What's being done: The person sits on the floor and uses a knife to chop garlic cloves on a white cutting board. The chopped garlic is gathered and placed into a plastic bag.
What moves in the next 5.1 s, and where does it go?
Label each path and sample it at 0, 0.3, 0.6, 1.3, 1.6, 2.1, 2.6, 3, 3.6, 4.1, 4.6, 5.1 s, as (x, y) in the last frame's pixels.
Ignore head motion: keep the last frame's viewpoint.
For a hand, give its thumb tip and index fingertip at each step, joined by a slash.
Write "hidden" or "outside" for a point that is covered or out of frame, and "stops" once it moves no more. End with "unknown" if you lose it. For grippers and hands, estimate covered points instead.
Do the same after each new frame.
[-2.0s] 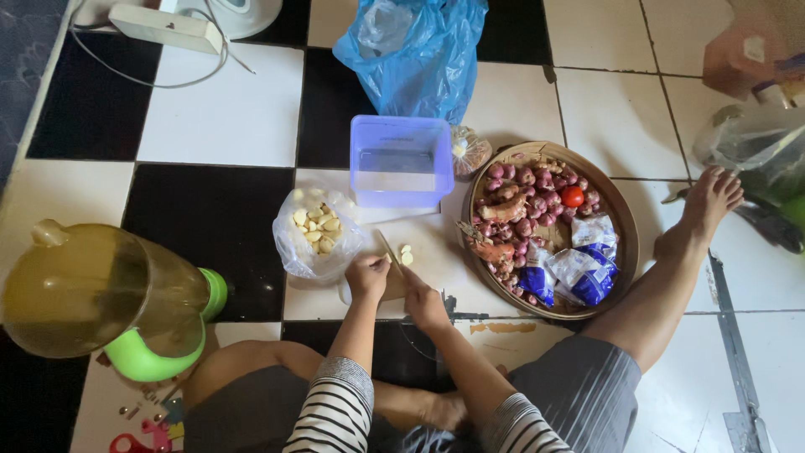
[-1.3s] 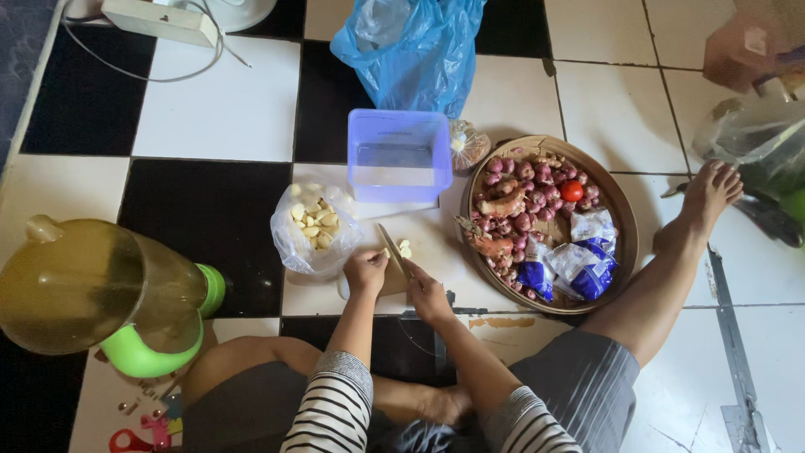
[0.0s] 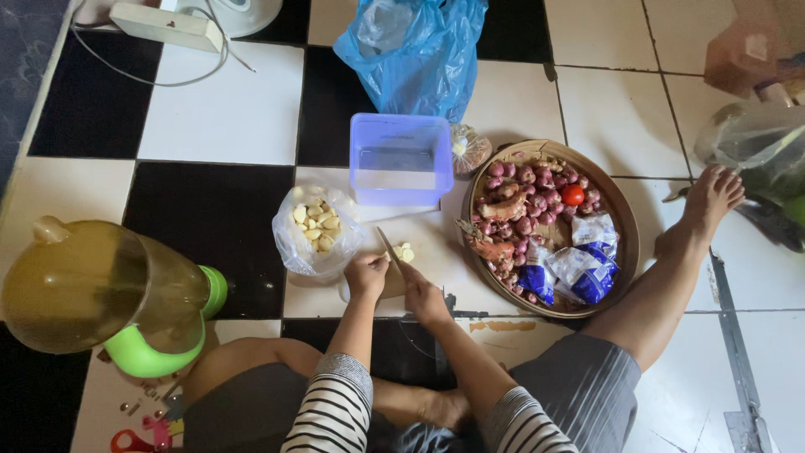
kitchen knife: (392, 254) (390, 261) (388, 261) (391, 262) (389, 259) (394, 263) (407, 255) (416, 251) (417, 255) (438, 182) (426, 146) (429, 160)
white cutting board: (402, 257) (402, 257) (402, 257) (402, 257) (402, 257) (402, 257) (399, 254) (397, 259) (388, 273) (403, 197) (392, 148) (399, 170)
peeled garlic clove: (386, 257) (388, 257) (388, 256) (390, 258) (390, 259) (390, 257) (380, 180) stops
left hand: (385, 261)/(383, 258) (386, 259)/(383, 257) (384, 257)/(381, 257) (385, 260)/(383, 257) (386, 260)/(384, 257) (386, 259)/(383, 256) (385, 256)/(368, 247) (387, 261)/(351, 243) (382, 263)/(343, 250) (398, 188)/(356, 167) (379, 147)/(341, 134) (369, 173)/(333, 165)
right hand: (408, 283)/(399, 262) (411, 291)/(398, 271) (408, 297)/(396, 272) (410, 296)/(401, 271) (401, 288)/(393, 267) (412, 294)/(407, 277) (427, 282)/(428, 268) (431, 274)/(434, 262) (420, 297)/(437, 269) (434, 226)/(455, 198) (422, 179)/(441, 162) (430, 193)/(444, 175)

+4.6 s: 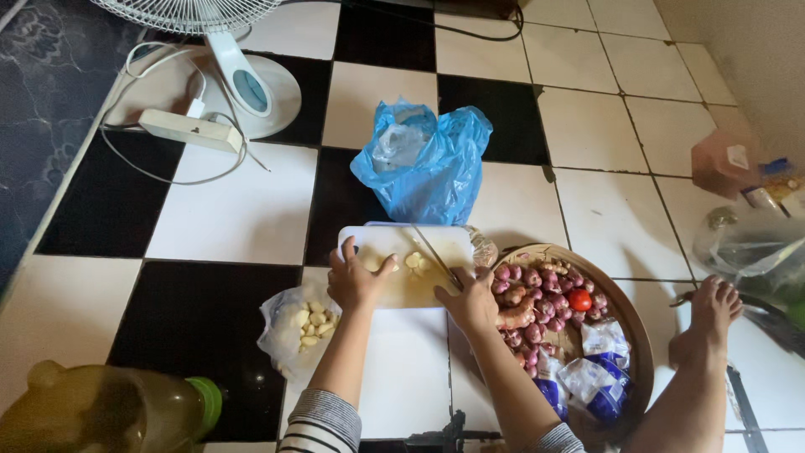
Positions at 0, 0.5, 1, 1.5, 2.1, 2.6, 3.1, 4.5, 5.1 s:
kitchen knife: (438, 258) (441, 272) (431, 339) (404, 357) (422, 343) (432, 356) (415, 380) (408, 383) (404, 382)
white cutting board: (406, 266) (412, 287) (409, 365) (417, 401) stops
purple plastic container: (400, 226) (401, 245) hidden hidden hidden hidden hidden hidden hidden
peeled garlic clove: (391, 266) (391, 266) (391, 266) (391, 331) (408, 326) (393, 322) (398, 344) stops
left hand: (392, 259)/(355, 243) (380, 281)/(345, 268) (371, 343)/(336, 325) (407, 375)/(394, 360) (419, 341)/(403, 316) (406, 351)/(392, 324) (402, 373)/(397, 373) stops
right hand: (434, 291)/(452, 273) (441, 307)/(455, 285) (440, 384)/(450, 355) (428, 402)/(422, 377) (439, 391)/(438, 365) (448, 409)/(446, 382) (437, 426)/(431, 399) (430, 429)/(417, 397) (428, 427)/(413, 393)

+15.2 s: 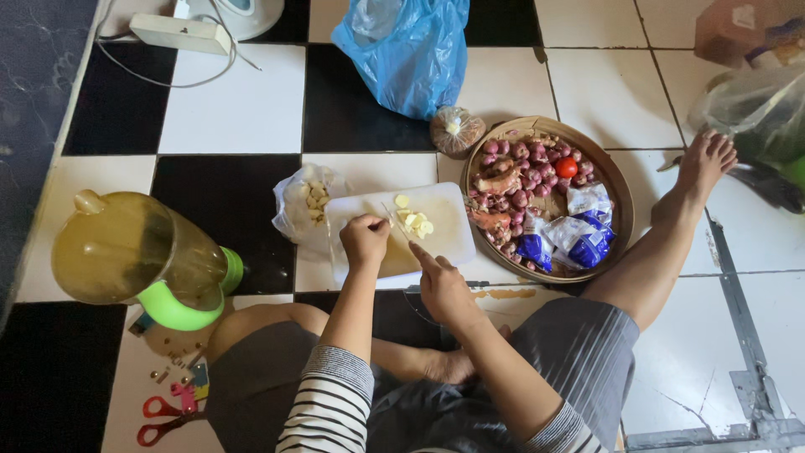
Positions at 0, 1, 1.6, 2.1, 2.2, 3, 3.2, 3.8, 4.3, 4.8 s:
kitchen knife: (399, 229) (391, 222) (391, 222) (391, 225) (391, 225) (391, 227) (408, 228) (441, 238) (430, 228) (418, 236)
peeled garlic clove: (389, 223) (387, 219) (388, 221) (387, 222) (386, 222) (387, 220) (409, 218) (407, 211) (406, 217) (394, 220)
left hand: (387, 222)/(384, 221) (385, 223)/(382, 221) (385, 222)/(383, 221) (383, 221)/(382, 220) (384, 223)/(383, 222) (384, 221)/(381, 220) (388, 224)/(385, 221) (394, 217)/(384, 199) (403, 225)/(401, 211) (404, 231)/(395, 208)
right hand: (428, 269)/(414, 244) (415, 262)/(402, 239) (414, 261)/(401, 238) (415, 263)/(401, 239) (414, 262)/(400, 238) (416, 263)/(402, 242) (435, 268)/(422, 246) (469, 269)/(467, 254) (448, 262)/(442, 249) (440, 261)/(434, 251)

